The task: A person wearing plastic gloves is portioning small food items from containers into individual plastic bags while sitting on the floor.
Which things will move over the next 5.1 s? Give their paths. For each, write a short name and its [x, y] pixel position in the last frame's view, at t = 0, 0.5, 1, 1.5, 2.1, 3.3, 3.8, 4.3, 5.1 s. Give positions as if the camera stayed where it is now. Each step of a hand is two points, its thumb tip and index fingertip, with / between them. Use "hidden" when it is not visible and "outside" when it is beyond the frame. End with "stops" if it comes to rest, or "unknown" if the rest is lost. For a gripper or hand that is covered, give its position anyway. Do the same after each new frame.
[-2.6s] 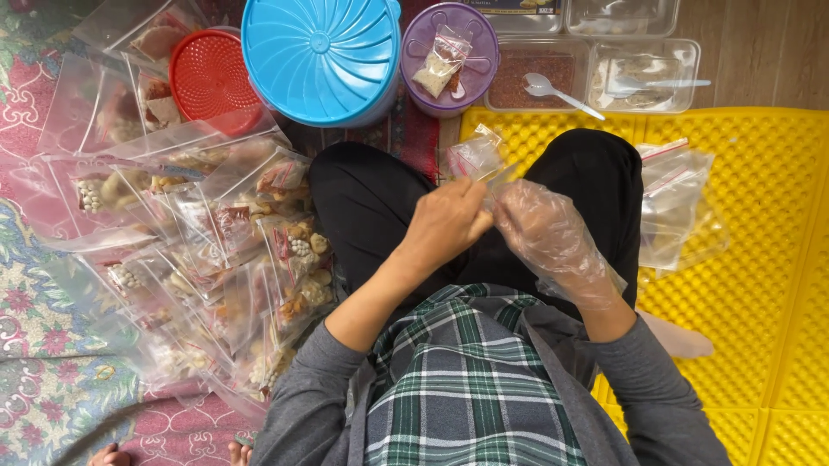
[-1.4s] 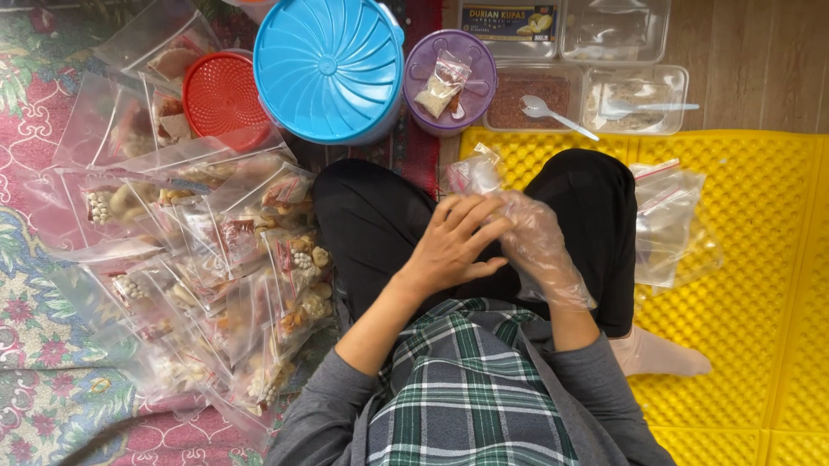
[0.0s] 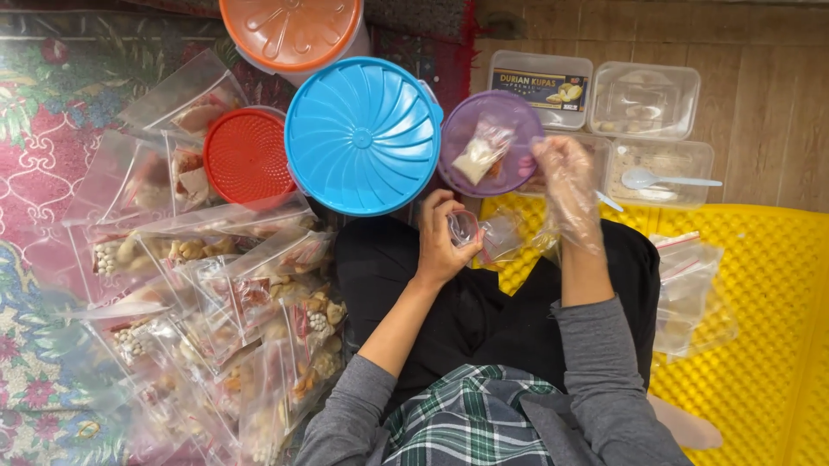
round purple lid: [491, 144] [424, 109] [385, 118] stops
small seasoning sachet: [483, 151] [415, 120] [379, 133] stops
handful of golden fried snack pieces: hidden hidden hidden [453, 158] [455, 170] [469, 202] [465, 222] [458, 232] [461, 231]
left hand: [484, 234]/[460, 208] [491, 248]/[463, 213] [496, 243]/[475, 210] [496, 243]/[477, 209] [496, 241]/[478, 209] [490, 234]/[462, 201] stops
right hand: [537, 141]/[538, 143] [470, 102]/[472, 104] [446, 174]/[447, 151] [442, 176]/[441, 164] [458, 174]/[447, 168] [471, 202]/[468, 186] [464, 226]/[458, 203] [495, 203]/[489, 173] [466, 96]/[457, 112]

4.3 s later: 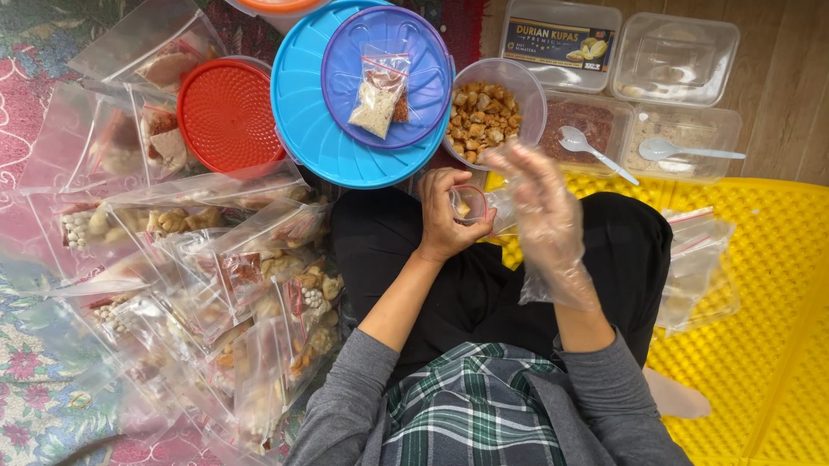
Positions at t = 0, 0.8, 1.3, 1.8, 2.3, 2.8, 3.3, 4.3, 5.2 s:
round purple lid: [386, 78] [386, 78] [386, 78] [386, 78] [386, 78] [416, 72] [403, 108] [496, 116] [492, 120]
small seasoning sachet: [380, 95] [380, 95] [380, 95] [380, 95] [380, 95] [408, 87] [391, 119] [485, 123] [485, 123]
right hand: [513, 182]/[507, 147] [486, 52]/[473, 72] [489, 118]/[481, 118] [483, 113]/[486, 117] [520, 96]/[514, 89] [455, 48]/[459, 51] [444, 110]/[466, 89] [530, 126]/[555, 89] [501, 160]/[501, 82]

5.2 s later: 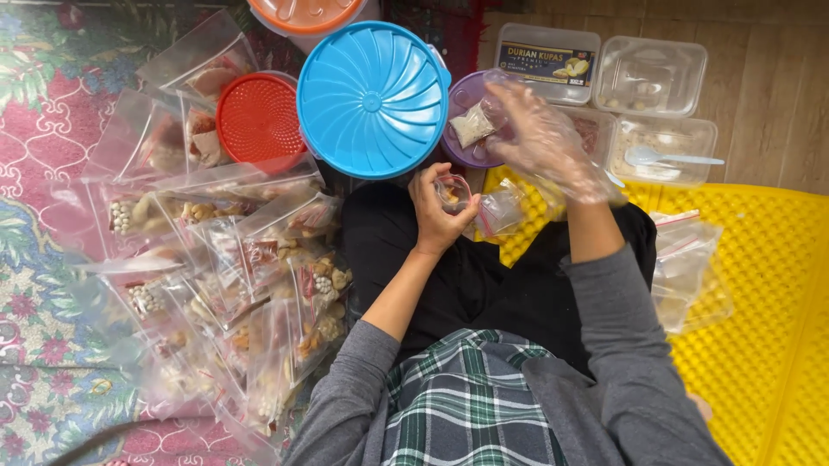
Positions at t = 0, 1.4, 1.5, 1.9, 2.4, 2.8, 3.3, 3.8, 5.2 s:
small zip bag with red seal: [452, 193] [513, 292] [518, 297] [514, 302] [512, 299] [498, 305] [505, 302] stops
handful of golden fried snack pieces: [451, 197] [511, 299] [514, 303] [509, 307] [510, 305] [497, 316] [502, 311] [504, 315] [510, 312]
left hand: [478, 197]/[449, 170] [517, 314]/[508, 290] [513, 311]/[516, 288] [514, 316]/[516, 271] [490, 271]/[493, 268] [470, 266]/[474, 260] [494, 287]/[500, 270] [503, 290]/[493, 247] [511, 303]/[509, 296]
right hand: [488, 147]/[486, 82] [529, 278]/[537, 283] [534, 279]/[541, 282] [532, 281]/[537, 284] [526, 284]/[532, 286] [508, 291]/[516, 294] [527, 274]/[534, 259] [509, 294]/[522, 293] [529, 302]/[535, 301]

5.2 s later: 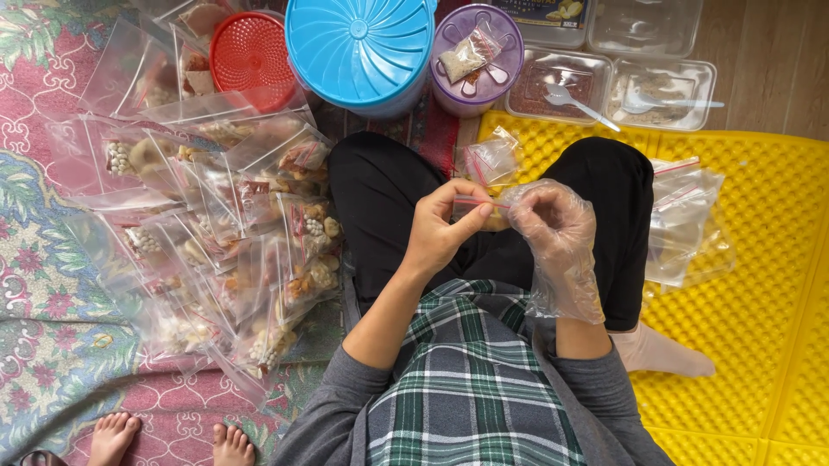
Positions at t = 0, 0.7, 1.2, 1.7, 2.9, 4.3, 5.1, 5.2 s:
small zip bag with red seal: [490, 211] [490, 209] [485, 211] [488, 210] [484, 49] stops
handful of golden fried snack pieces: [494, 220] hidden hidden [484, 219] [481, 68] [486, 72] stops
left hand: [493, 208]/[492, 202] [496, 208]/[492, 206] [491, 206]/[490, 208] [472, 191]/[471, 194] [446, 134]/[448, 122] [514, 131]/[519, 130] [656, 243]/[663, 215] [660, 241]/[675, 214]
right hand: [513, 209]/[519, 208] [491, 209]/[497, 210] [491, 212]/[494, 214] [513, 208]/[518, 218] [486, 60]/[508, 41] [714, 197]/[732, 188] [729, 188]/[735, 187] [748, 190]/[755, 184]

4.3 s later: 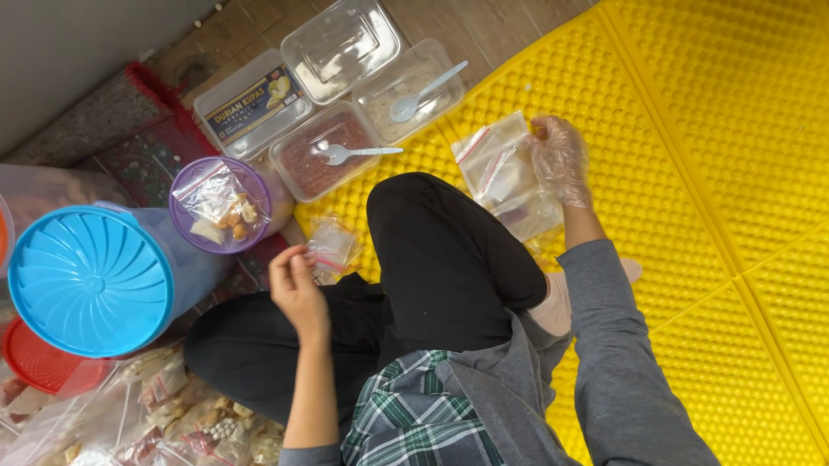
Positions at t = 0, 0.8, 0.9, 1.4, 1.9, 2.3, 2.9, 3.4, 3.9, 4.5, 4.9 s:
large clear zip bag: [521, 184] [522, 182] [525, 181] [544, 184] [619, 98] [539, 99] [299, 325] [236, 392] [231, 397] [227, 397] [224, 395]
left hand: [292, 256]/[299, 249] [506, 218]/[497, 188] [506, 217]/[502, 184] [504, 202]/[531, 161] [511, 208]/[519, 177] [461, 174]/[471, 162] [291, 346]/[289, 337] [269, 422]/[263, 392] [265, 427]/[258, 398] [266, 424]/[260, 394] [263, 411]/[258, 398]
right hand: [524, 141]/[531, 124] [525, 132]/[528, 129] [539, 124]/[539, 117] [526, 147]/[515, 147] [666, 80]/[658, 78] [588, 105]/[594, 91] [292, 343]/[280, 333] [260, 426]/[242, 399] [256, 435]/[235, 407] [248, 447]/[227, 417] [243, 456]/[226, 419]

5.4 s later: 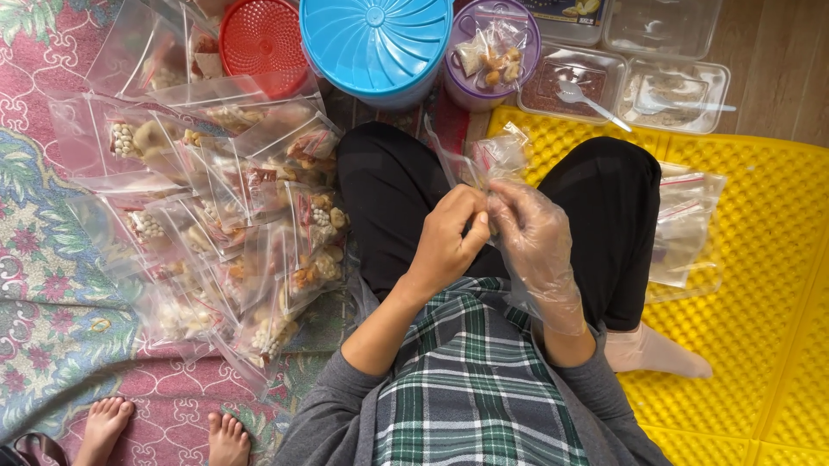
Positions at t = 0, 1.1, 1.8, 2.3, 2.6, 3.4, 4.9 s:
large clear zip bag: [464, 166] [487, 166] [478, 162] [479, 167] [477, 161] [515, 190] [562, 194]
left hand: [487, 209]/[485, 222] [491, 206]/[490, 207] [477, 219]/[472, 221] [470, 201]/[462, 209] [490, 201]/[476, 218] [528, 233]/[522, 239] [550, 289]/[552, 299]
right hand: [493, 199]/[491, 179] [497, 206]/[501, 215] [480, 217]/[486, 233] [486, 203]/[509, 211] [508, 203]/[517, 221] [532, 234]/[534, 208] [584, 127]/[573, 112]

